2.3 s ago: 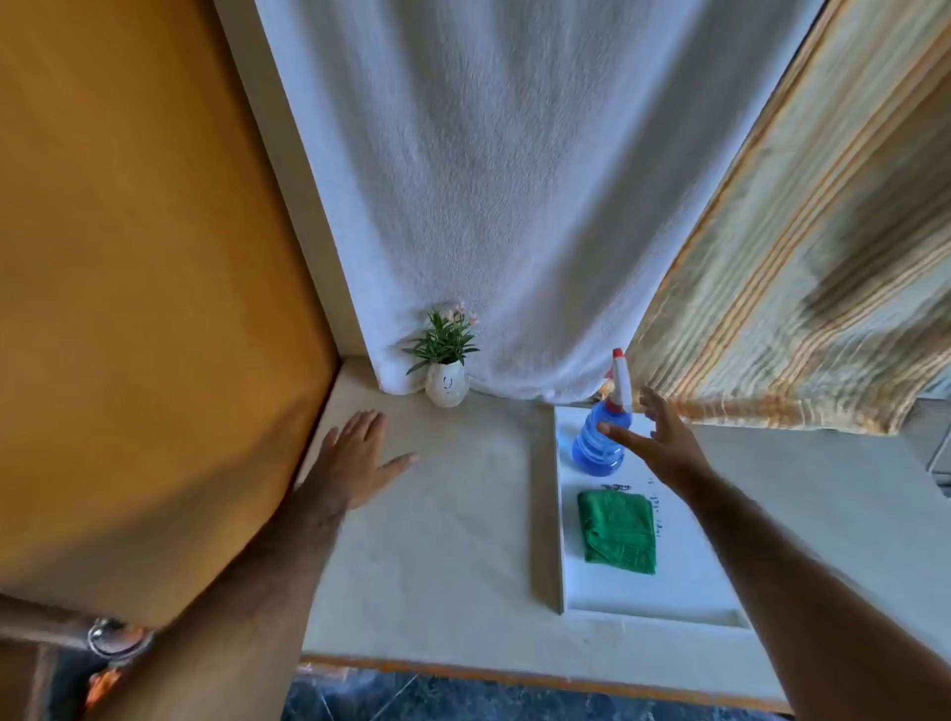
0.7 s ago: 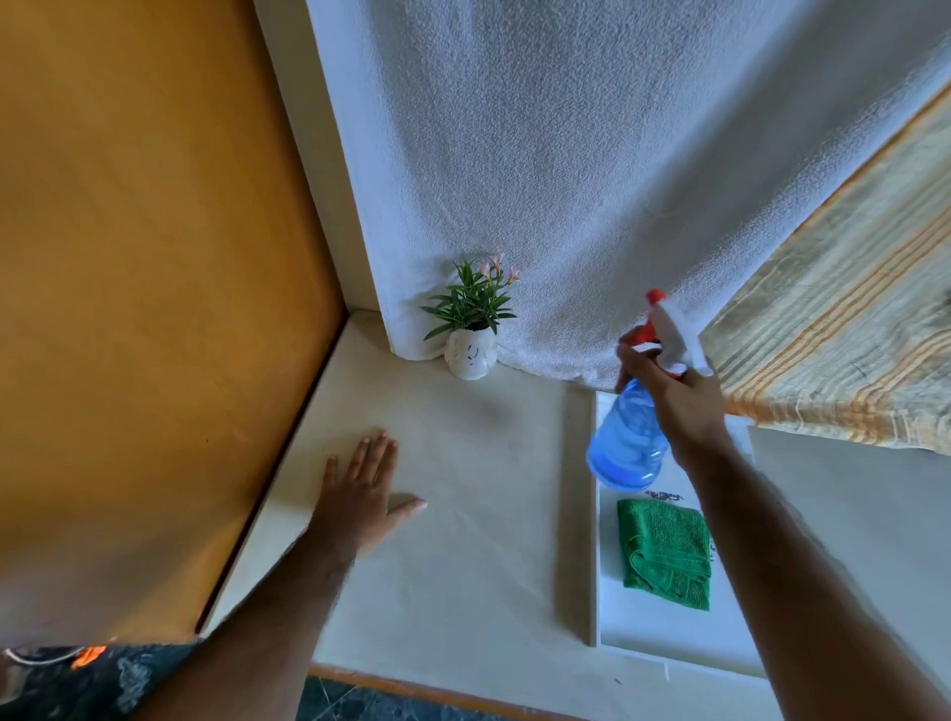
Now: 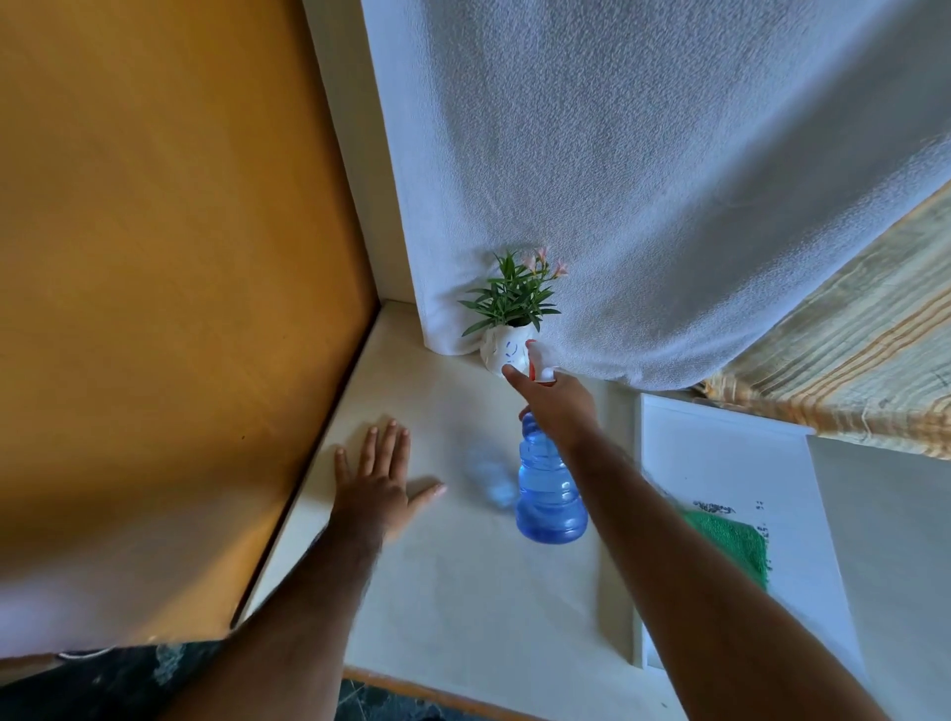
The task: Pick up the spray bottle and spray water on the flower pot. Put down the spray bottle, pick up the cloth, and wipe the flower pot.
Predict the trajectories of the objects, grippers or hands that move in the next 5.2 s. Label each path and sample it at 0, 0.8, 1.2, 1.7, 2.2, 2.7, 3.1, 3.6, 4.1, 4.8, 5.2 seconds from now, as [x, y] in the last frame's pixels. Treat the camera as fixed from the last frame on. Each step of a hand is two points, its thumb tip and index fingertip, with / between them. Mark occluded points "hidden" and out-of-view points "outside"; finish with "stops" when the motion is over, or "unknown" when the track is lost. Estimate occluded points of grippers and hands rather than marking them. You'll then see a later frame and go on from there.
blue spray bottle: [545, 464] [547, 465] [578, 467] [735, 395] [718, 428] [734, 423] stops
folded green cloth: [728, 547] [728, 547] [728, 547] [728, 547] [728, 547] [728, 547] [715, 564] [689, 534] [532, 390] [512, 384] [506, 366]
right hand: [509, 361]/[524, 396] [500, 370]/[517, 370] [575, 388]/[574, 385] [769, 344]/[777, 313] [747, 377]/[756, 362] [729, 484]/[785, 458] [681, 610]/[704, 534] [715, 585]/[697, 513] [561, 424]/[542, 374] [533, 422]/[515, 376] [517, 383]/[504, 358]

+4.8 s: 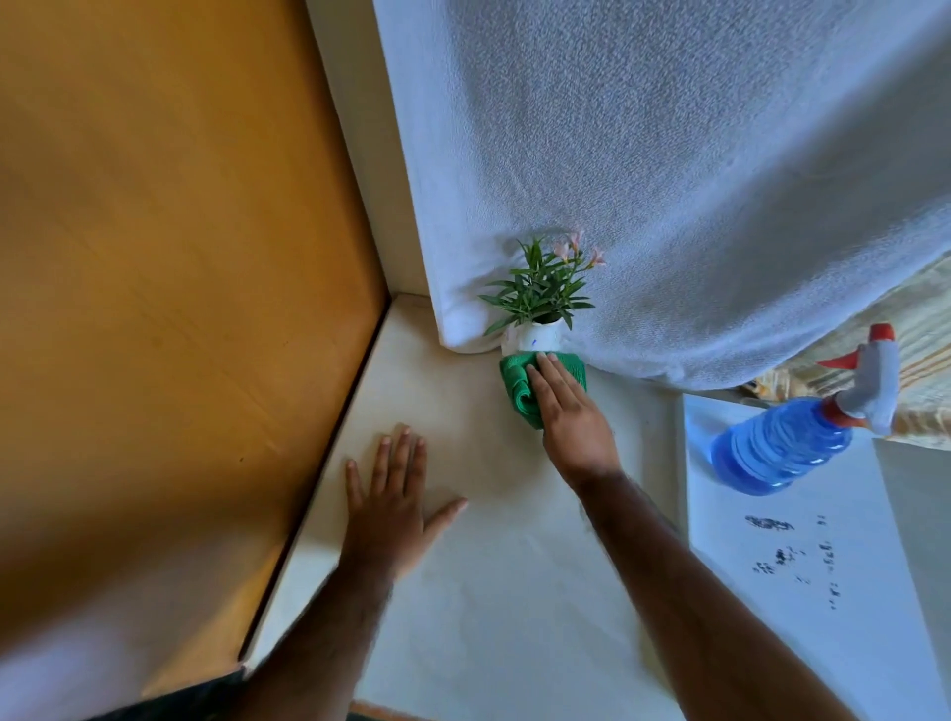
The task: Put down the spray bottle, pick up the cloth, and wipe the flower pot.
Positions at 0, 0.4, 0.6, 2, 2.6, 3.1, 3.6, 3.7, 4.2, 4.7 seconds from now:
folded green cloth: [539, 387] [535, 367] [537, 377] [533, 371] [540, 366] [529, 366] [534, 377] [532, 369] [529, 370] [543, 401]
right hand: [563, 428]/[543, 377] [547, 388]/[531, 358] [549, 396]/[530, 368] [548, 384]/[527, 361] [553, 379]/[531, 359] [539, 366]/[518, 355] [552, 386]/[521, 364] [546, 378]/[519, 357] [545, 377]/[518, 358] [571, 413]/[537, 386]

